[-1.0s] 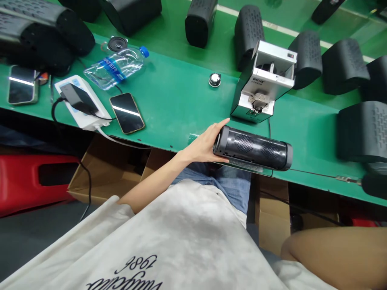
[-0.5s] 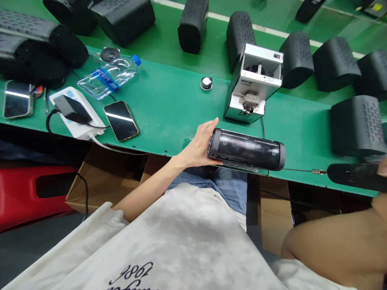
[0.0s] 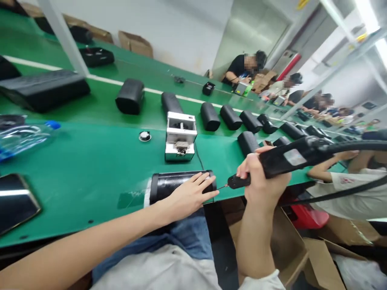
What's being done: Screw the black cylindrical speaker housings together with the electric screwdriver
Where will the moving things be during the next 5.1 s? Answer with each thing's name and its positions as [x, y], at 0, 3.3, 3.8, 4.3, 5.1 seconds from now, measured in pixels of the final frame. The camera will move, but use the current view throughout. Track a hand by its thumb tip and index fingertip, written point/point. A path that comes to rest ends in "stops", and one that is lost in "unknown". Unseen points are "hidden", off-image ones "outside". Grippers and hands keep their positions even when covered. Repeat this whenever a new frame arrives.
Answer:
black electric screwdriver: [284, 160] hidden hidden hidden [219, 146]
black cylindrical speaker housing: [183, 187] [196, 188] [196, 190] [96, 141] [122, 105]
left hand: [204, 202]/[220, 191] [196, 203]/[200, 176] [179, 208]/[194, 173] [100, 156]/[80, 126] [124, 103]/[116, 100]

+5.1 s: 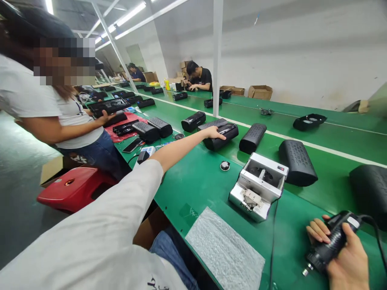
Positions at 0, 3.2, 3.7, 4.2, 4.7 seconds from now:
black electric screwdriver: [331, 240] hidden hidden [206, 169] [214, 172]
black cylindrical speaker housing: [221, 135] [234, 141] stops
black cylindrical speaker housing: hidden [223, 261] [220, 261] [222, 256] [219, 247]
left hand: [224, 134]/[221, 131] [201, 268]/[214, 204] [200, 267]/[214, 207] [201, 266]/[215, 209] [202, 259]/[216, 212]

